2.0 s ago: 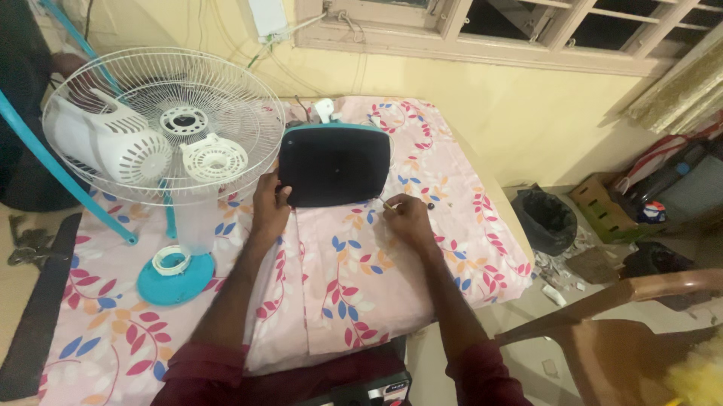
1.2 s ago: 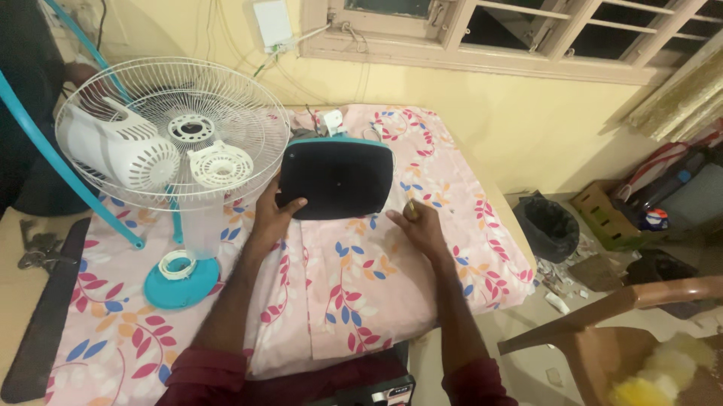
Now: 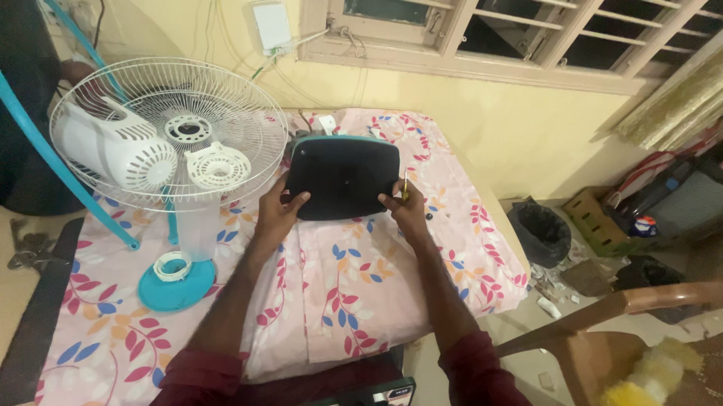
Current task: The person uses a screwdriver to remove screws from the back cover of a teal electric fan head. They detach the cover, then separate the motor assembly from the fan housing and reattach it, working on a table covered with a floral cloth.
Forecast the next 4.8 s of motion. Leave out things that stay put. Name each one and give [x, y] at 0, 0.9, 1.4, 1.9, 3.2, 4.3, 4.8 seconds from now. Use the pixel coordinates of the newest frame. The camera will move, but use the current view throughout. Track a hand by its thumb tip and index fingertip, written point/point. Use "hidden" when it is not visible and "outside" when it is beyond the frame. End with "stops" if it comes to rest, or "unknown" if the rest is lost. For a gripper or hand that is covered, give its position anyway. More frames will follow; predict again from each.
teal fan base with black cover: [343, 178] [349, 157] [344, 161] [364, 177] [380, 180] stops
yellow-handled screwdriver: [404, 189] [408, 151] [383, 120] [368, 133] [353, 195] [360, 192] [353, 190]
left hand: [309, 194]/[298, 168] [340, 221]/[343, 218] [338, 223]/[340, 225] [321, 203]/[310, 182] [335, 207]/[331, 191] [335, 191]/[326, 167] [339, 197]/[318, 156]
right hand: [380, 196]/[394, 195] [378, 158]/[394, 129] [364, 148]/[362, 115] [372, 155]/[353, 136] [352, 200]/[346, 198] [352, 189]/[357, 180] [345, 186]/[350, 177]

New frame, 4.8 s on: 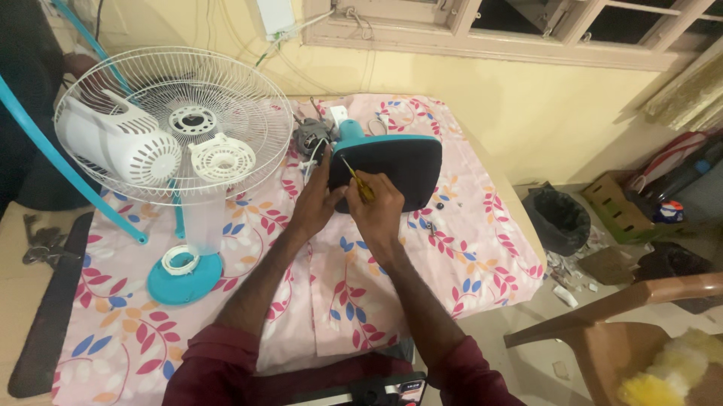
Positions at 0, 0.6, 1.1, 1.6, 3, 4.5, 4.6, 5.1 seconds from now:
yellow-handled screwdriver: [360, 184] [349, 169] [344, 167] [349, 172] [346, 176] [403, 168] [428, 179] [432, 178]
right hand: [352, 179]/[358, 170] [347, 168]/[350, 171] [342, 171]/[347, 174] [341, 177]/[355, 173] [342, 179]/[351, 174] [398, 174]/[405, 175] [406, 174]/[431, 168] [407, 176]/[441, 160]

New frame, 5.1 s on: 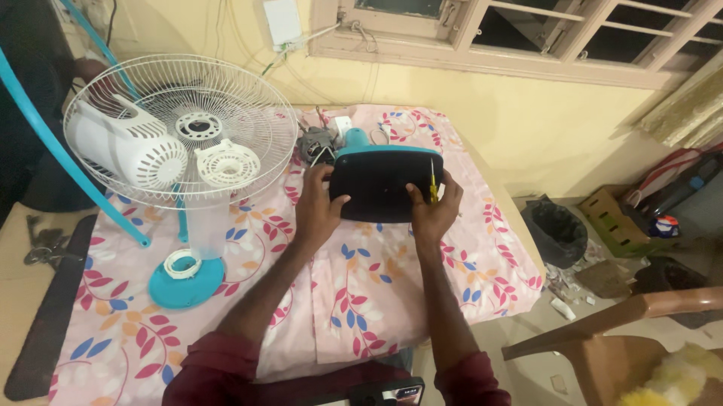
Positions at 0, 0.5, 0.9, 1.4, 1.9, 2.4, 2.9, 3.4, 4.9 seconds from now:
yellow-handled screwdriver: [433, 187] [432, 189] [428, 190] [487, 198] [456, 215] [455, 205] [351, 210] stops
left hand: [347, 197]/[328, 168] [340, 193]/[328, 170] [337, 191]/[331, 168] [343, 192]/[334, 196] [345, 201]/[324, 210] [333, 192]/[337, 183] [336, 206]/[339, 191] [334, 203]/[334, 200] [332, 201]/[333, 194]
right hand: [408, 186]/[441, 170] [403, 193]/[443, 171] [403, 192]/[443, 168] [477, 192]/[468, 192] [445, 216]/[451, 210] [446, 201]/[451, 196] [344, 215]/[343, 208] [343, 213]/[341, 205] [340, 209]/[342, 207]

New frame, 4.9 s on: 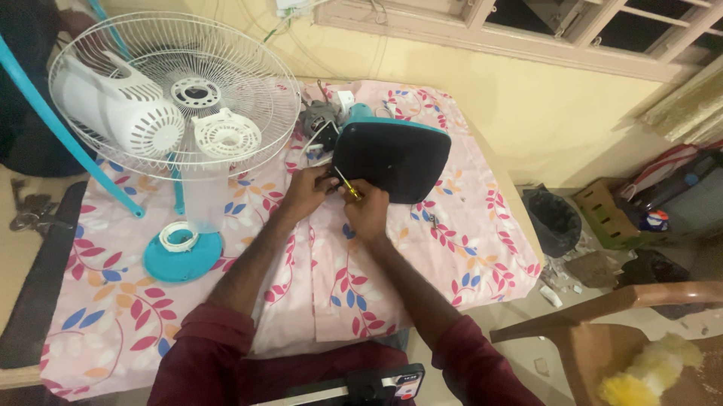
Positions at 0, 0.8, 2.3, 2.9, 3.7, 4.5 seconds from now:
yellow-handled screwdriver: [350, 188] [356, 186] [354, 205] stops
right hand: [343, 188]/[345, 186] [351, 188]/[351, 181] [352, 205]/[354, 199] [346, 207]/[352, 204] [351, 203]/[357, 206] [350, 205]/[357, 207]

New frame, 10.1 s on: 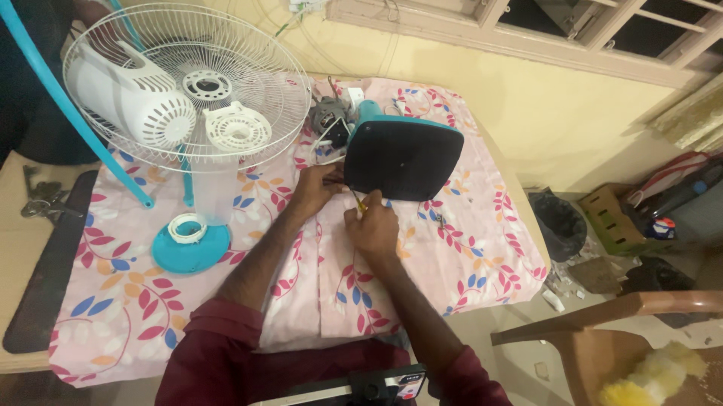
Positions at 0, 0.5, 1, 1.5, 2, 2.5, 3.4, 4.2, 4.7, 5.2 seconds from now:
teal fan base with black cover: [403, 158] [401, 159] [401, 159] [403, 159] [404, 163] [403, 162] [418, 168] [413, 163] stops
yellow-handled screwdriver: [360, 204] [355, 200] [358, 206] [354, 202] [357, 204] [430, 180] [480, 178] [401, 202] [382, 228] [382, 228]
left hand: [345, 190]/[349, 174] [345, 191]/[351, 165] [343, 191]/[349, 166] [344, 191]/[350, 163] [343, 193]/[352, 166] [353, 190]/[353, 165] [366, 201]/[357, 174] stops
right hand: [355, 208]/[366, 206] [354, 205]/[360, 210] [353, 208]/[365, 203] [351, 209]/[359, 210] [361, 200]/[359, 208] [422, 183]/[413, 193] [461, 165]/[470, 175] [396, 204]/[394, 197] [423, 201]/[432, 200] [425, 219]/[425, 216]

